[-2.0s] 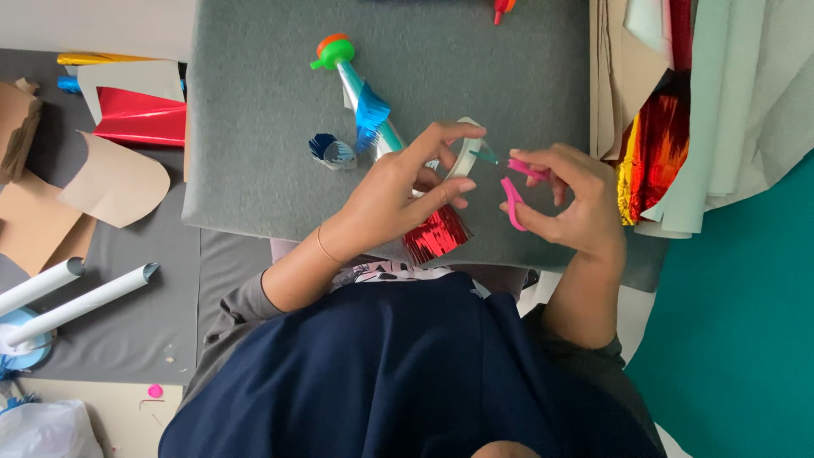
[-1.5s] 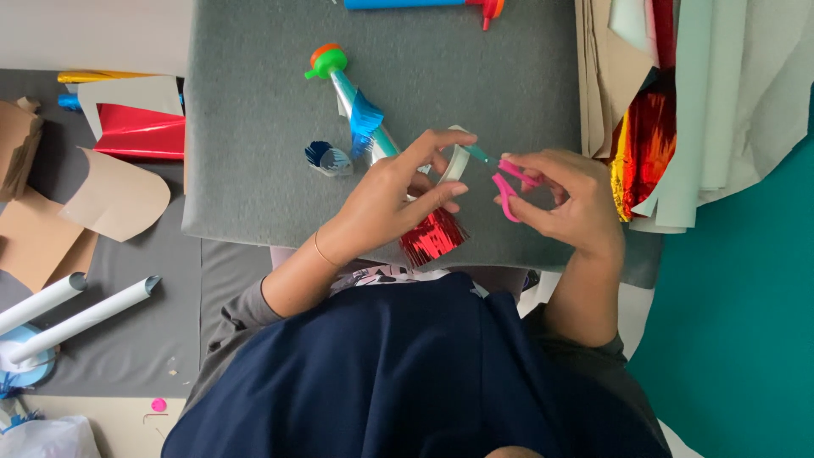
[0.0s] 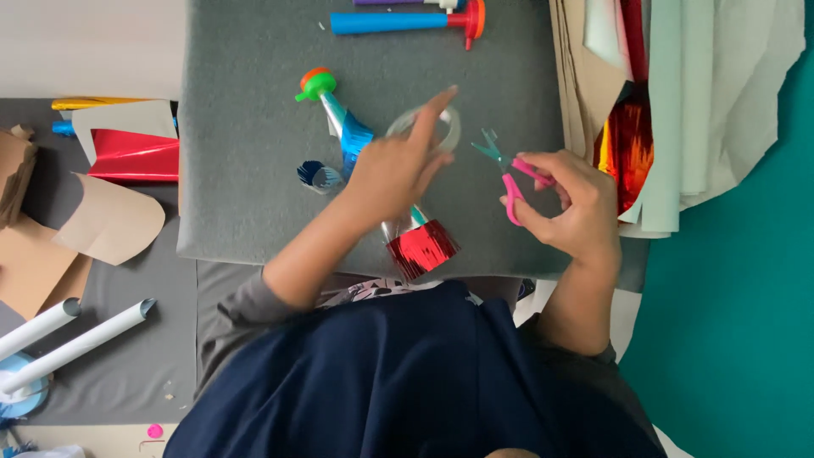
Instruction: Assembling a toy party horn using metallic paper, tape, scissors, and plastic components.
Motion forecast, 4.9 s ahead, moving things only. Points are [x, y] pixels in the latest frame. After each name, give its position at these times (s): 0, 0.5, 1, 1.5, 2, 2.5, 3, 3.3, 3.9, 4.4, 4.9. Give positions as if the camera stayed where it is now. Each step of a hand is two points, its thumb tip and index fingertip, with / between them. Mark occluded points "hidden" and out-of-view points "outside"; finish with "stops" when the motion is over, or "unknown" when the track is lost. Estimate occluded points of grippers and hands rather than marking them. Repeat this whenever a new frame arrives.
silver foil party horn with red fringe: [360, 149] [360, 149] [360, 149] [360, 149] [360, 149] [360, 149] [360, 149] [328, 174] [276, 153] [280, 223] [313, 205]
roll of clear tape: [424, 131] [446, 132] stops
small pink-handled scissors: [506, 168] [499, 167] [477, 174] [512, 143] [489, 161] stops
blue metallic fringe strip: [352, 145] [352, 145] [352, 145] [352, 145] [352, 145] [352, 145] [352, 145] [350, 144] [344, 150] [357, 218] [370, 210]
left hand: [445, 155]/[447, 91] [460, 112]/[468, 103] [458, 149]/[454, 146] [418, 122]/[420, 122] [410, 132]/[422, 126] [406, 160]/[415, 150] [352, 141]/[331, 140] [373, 144]/[351, 154] [376, 159]/[359, 162] [385, 216]/[388, 155] [399, 192]/[393, 134]
right hand: [508, 196]/[520, 156] [500, 189]/[516, 155] [489, 192]/[501, 163] [507, 166]/[532, 147] [490, 138]/[491, 128] [428, 146]/[430, 141] [395, 175]/[409, 116] [381, 194]/[400, 111] [385, 196]/[449, 135] [397, 238]/[484, 196] [405, 227]/[505, 190]

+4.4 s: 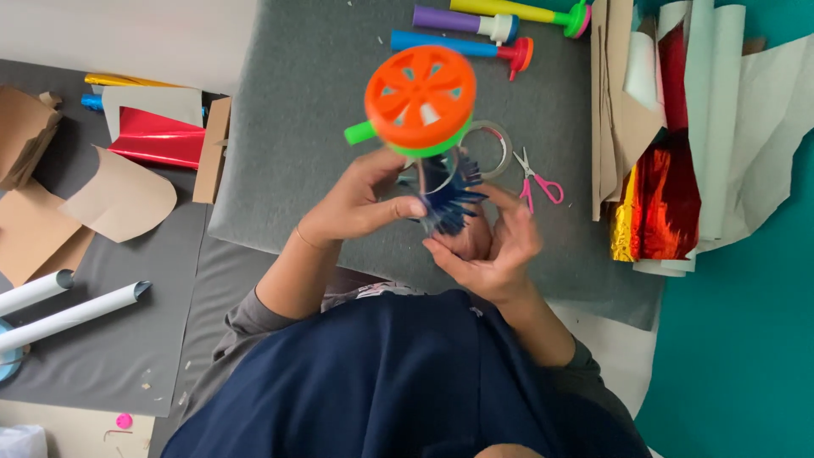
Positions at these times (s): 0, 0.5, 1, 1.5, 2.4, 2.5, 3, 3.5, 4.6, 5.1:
silver foil party horn with red fringe: [441, 178] [473, 165] [456, 163] [460, 150] [442, 154] [444, 157] [450, 159] [466, 156] [451, 138] [484, 145]
blue metallic fringe strip: [448, 200] [468, 192] [458, 184] [456, 165] [438, 163] [442, 168] [452, 175] [460, 181] [417, 150] [449, 179]
left hand: [426, 216]/[438, 159] [446, 194]/[447, 139] [440, 203]/[431, 194] [438, 175]/[450, 122] [420, 176]/[442, 142] [422, 179]/[447, 152] [430, 181]/[454, 158] [442, 183]/[460, 156] [429, 141]/[423, 134] [448, 190]/[447, 183]
right hand: [426, 241]/[526, 208] [435, 232]/[545, 204] [436, 228]/[541, 202] [434, 217]/[550, 169] [516, 152]/[515, 134] [500, 144]/[499, 138] [482, 136]/[488, 131] [495, 145]/[524, 125] [450, 224]/[492, 160] [497, 224]/[503, 160]

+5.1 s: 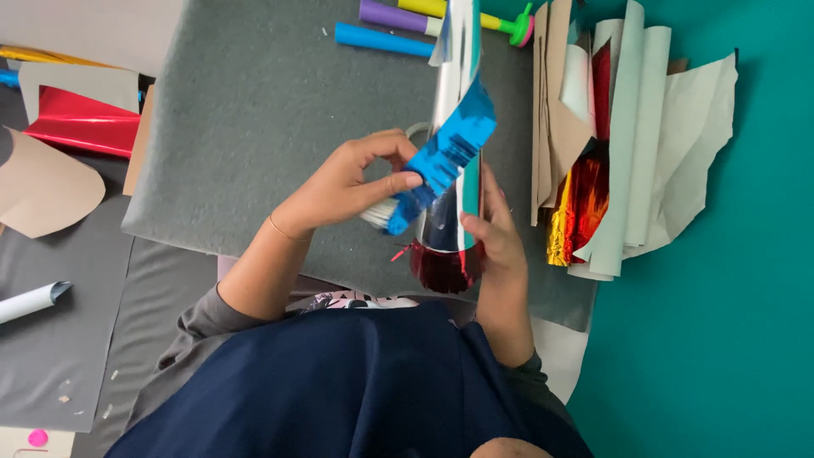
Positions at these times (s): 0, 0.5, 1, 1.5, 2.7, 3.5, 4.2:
silver foil party horn with red fringe: [455, 140] [452, 154] [416, 156] [398, 137] [381, 165] [398, 162] [398, 162]
roll of clear tape: [426, 145] [426, 145] [426, 145] [426, 145] [426, 145] [480, 167] [516, 199]
blue metallic fringe strip: [440, 158] [441, 167] [420, 180] [405, 154] [364, 163] [406, 138] [443, 155]
left hand: [422, 181]/[421, 174] [421, 185]/[430, 139] [404, 202]/[407, 178] [398, 174]/[386, 168] [356, 189]/[347, 162] [402, 180]/[412, 145] [443, 243]/[460, 217]
right hand: [465, 219]/[470, 158] [519, 212]/[427, 208] [502, 189]/[404, 208] [540, 230]/[511, 150] [398, 225]/[413, 193] [466, 202]/[467, 192] [473, 241]/[480, 225]

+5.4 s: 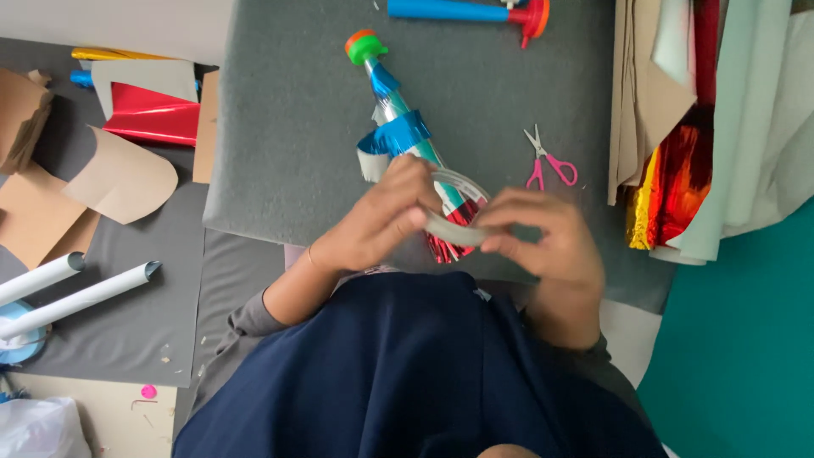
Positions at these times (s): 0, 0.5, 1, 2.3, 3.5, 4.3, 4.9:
roll of clear tape: [453, 206] [456, 179] [475, 188] [438, 132] [435, 135] stops
left hand: [423, 220]/[439, 217] [443, 175]/[445, 184] [420, 188]/[468, 174] [448, 180]/[468, 162] [442, 186]/[466, 158] stops
right hand: [478, 241]/[476, 234] [475, 201]/[475, 195] [527, 179]/[506, 182] [480, 176]/[487, 166] [472, 181]/[486, 171] [477, 180]/[488, 171] [481, 179]/[489, 170]

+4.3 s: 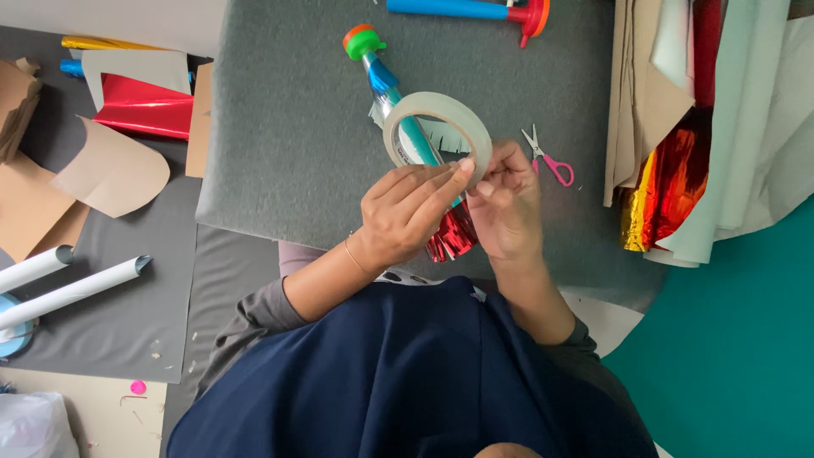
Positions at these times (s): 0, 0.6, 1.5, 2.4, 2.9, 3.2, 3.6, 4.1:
roll of clear tape: [436, 142] [438, 141] [440, 137] [434, 144] [430, 149] [435, 157] [444, 159] [451, 173]
left hand: [445, 195]/[472, 165] [445, 191]/[472, 162] [463, 188]/[460, 145] [455, 188]/[465, 153] [455, 187]/[473, 152] [461, 192]/[476, 164] [462, 188]/[466, 133] [464, 189]/[465, 137]
right hand: [478, 182]/[489, 172] [482, 181]/[491, 171] [465, 179]/[472, 168] [487, 166]/[487, 168] [485, 162]/[484, 165] [489, 161]/[488, 158] [470, 169]/[477, 142] [480, 163]/[476, 159]

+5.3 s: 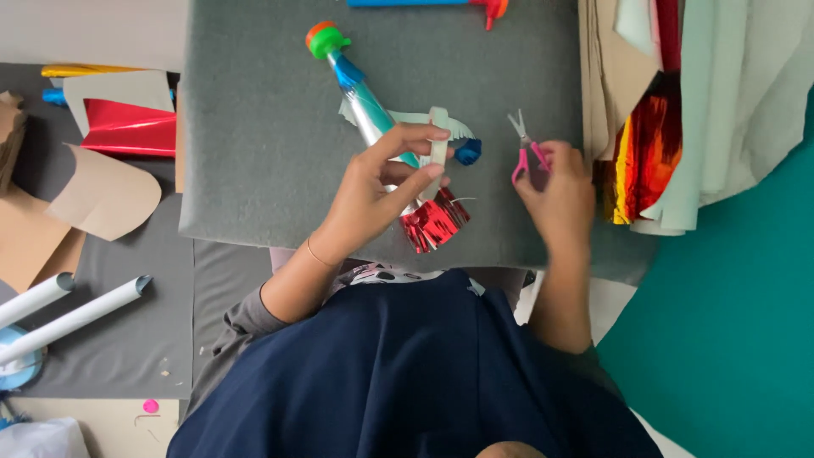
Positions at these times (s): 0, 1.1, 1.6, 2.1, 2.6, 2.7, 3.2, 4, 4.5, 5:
roll of clear tape: [435, 153] [451, 177] [451, 180] [451, 177] [451, 178] [451, 178] [451, 178] [397, 136] [452, 179] [533, 135]
small pink-handled scissors: [527, 145] [503, 195] [506, 199] [502, 201] [503, 203] [503, 204] [505, 204] [517, 150] [485, 168] [485, 168]
left hand: [438, 172]/[440, 133] [449, 200]/[469, 173] [451, 206]/[469, 179] [452, 207]/[471, 181] [451, 209]/[472, 183] [450, 208]/[472, 183] [450, 210]/[471, 182] [394, 174]/[365, 88] [419, 210]/[412, 127] [389, 170]/[360, 107]
right hand: [521, 176]/[540, 151] [530, 215]/[522, 186] [527, 212]/[519, 192] [524, 227]/[515, 193] [526, 226]/[518, 196] [527, 226]/[518, 195] [529, 217]/[519, 195] [527, 165]/[533, 157] [472, 175]/[472, 127] [557, 134]/[570, 123]

